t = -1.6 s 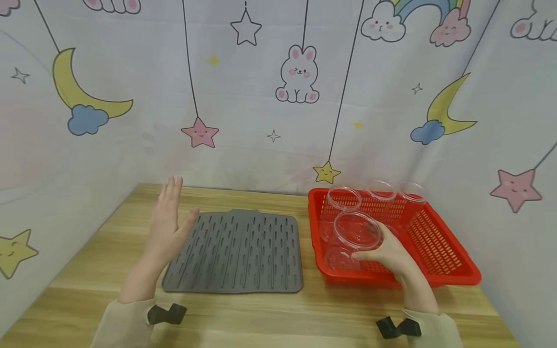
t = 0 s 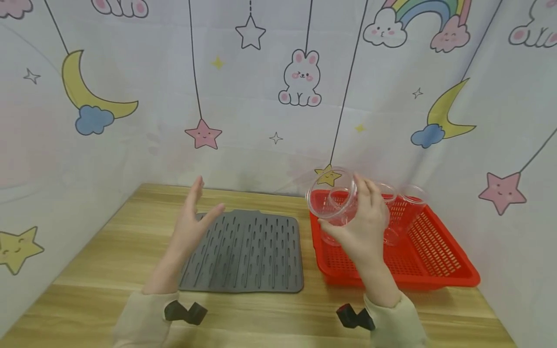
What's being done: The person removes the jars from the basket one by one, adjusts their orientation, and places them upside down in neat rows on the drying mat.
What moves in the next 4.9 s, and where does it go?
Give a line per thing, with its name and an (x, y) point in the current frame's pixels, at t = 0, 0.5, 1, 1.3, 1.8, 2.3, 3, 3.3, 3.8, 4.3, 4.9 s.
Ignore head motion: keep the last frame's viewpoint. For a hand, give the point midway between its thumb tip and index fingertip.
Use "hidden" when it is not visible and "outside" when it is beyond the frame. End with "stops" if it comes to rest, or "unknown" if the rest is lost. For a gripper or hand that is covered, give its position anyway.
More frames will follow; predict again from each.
wide clear plastic jar: (346, 203) (316, 210) (294, 218) (288, 220) (280, 223) (270, 214) (264, 209) (265, 210) (252, 201) (241, 193) (217, 199)
left hand: (209, 189) (227, 199) (242, 207) (248, 212) (246, 215) (235, 210) (230, 206) (231, 206) (220, 201) (189, 191) (178, 190)
right hand: (332, 197) (288, 205) (262, 217) (258, 222) (249, 229) (286, 206) (288, 207) (286, 206) (276, 196) (254, 189) (221, 194)

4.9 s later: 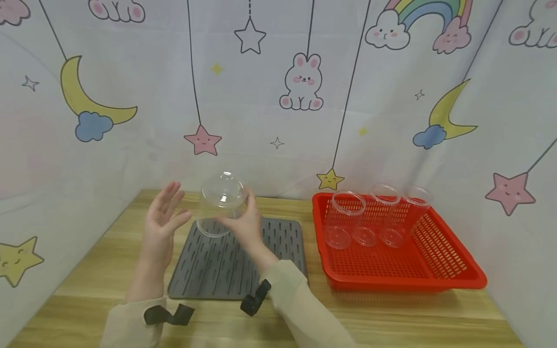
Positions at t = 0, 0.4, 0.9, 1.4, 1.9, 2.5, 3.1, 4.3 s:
wide clear plastic jar: (220, 204) (217, 214) (211, 214) stops
right hand: (224, 199) (217, 206) (213, 204) (216, 202) (246, 185) (357, 167) (410, 180) (408, 203)

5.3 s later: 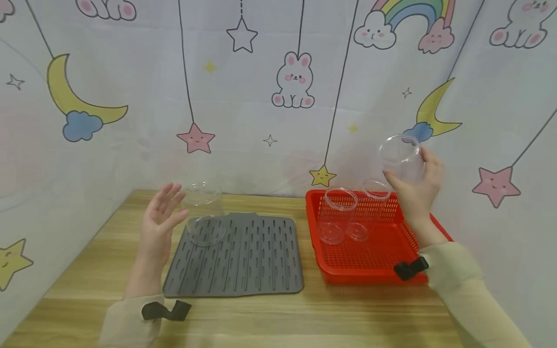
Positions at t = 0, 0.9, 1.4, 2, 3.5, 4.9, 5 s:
tall narrow clear plastic jar: (406, 164) (312, 182) (285, 204) (275, 217) (267, 212) (262, 207) (263, 207)
left hand: (178, 195) (215, 204) (225, 208) (233, 212) (231, 213) (223, 209) (223, 209)
right hand: (394, 157) (291, 178) (257, 202) (244, 219) (249, 222) (285, 201) (286, 201)

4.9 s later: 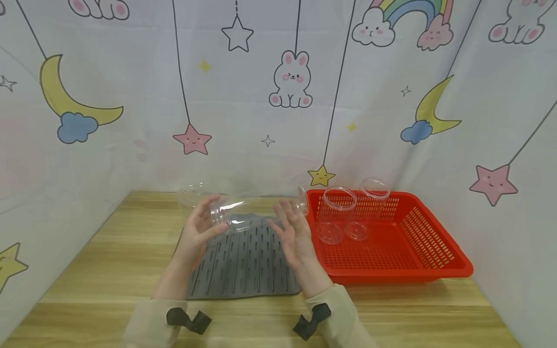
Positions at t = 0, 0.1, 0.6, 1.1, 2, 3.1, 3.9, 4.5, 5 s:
tall narrow clear plastic jar: (259, 208) (260, 208) (259, 208) (256, 204) (253, 203) (250, 197) (245, 205) (242, 209) (240, 209)
left hand: (220, 211) (220, 211) (219, 211) (217, 211) (169, 206) (169, 226) (171, 231) stops
right hand: (283, 201) (283, 201) (286, 197) (282, 195) (278, 189) (258, 185) (248, 190) (242, 193) (240, 192)

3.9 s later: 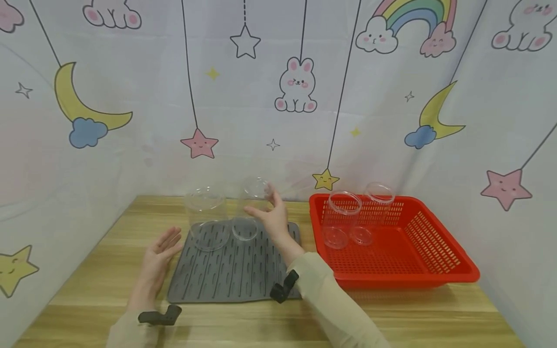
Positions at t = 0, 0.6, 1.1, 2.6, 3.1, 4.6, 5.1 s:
right hand: (253, 193) (247, 196) (245, 195) (274, 179) (306, 171) (381, 192) (372, 198)

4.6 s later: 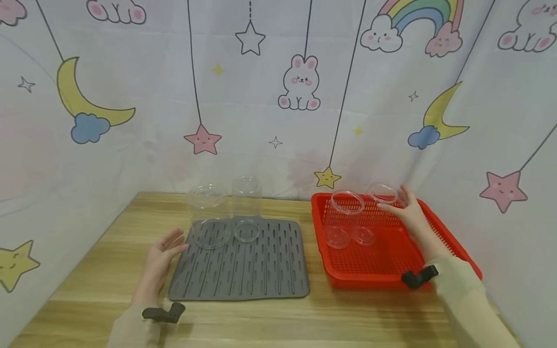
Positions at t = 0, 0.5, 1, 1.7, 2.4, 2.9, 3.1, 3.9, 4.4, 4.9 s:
tall clear plastic jar: (373, 215) (373, 214) (373, 214) (376, 213) (391, 190) (377, 172) (362, 171) (312, 202) (296, 220) (295, 222)
left hand: (180, 234) (181, 234) (181, 234) (178, 234) (170, 211) (176, 199) (190, 200) (233, 209) (253, 217) (257, 221)
right hand: (384, 192) (375, 198) (371, 200) (374, 199) (383, 177) (366, 165) (347, 167) (287, 199) (268, 219) (266, 224)

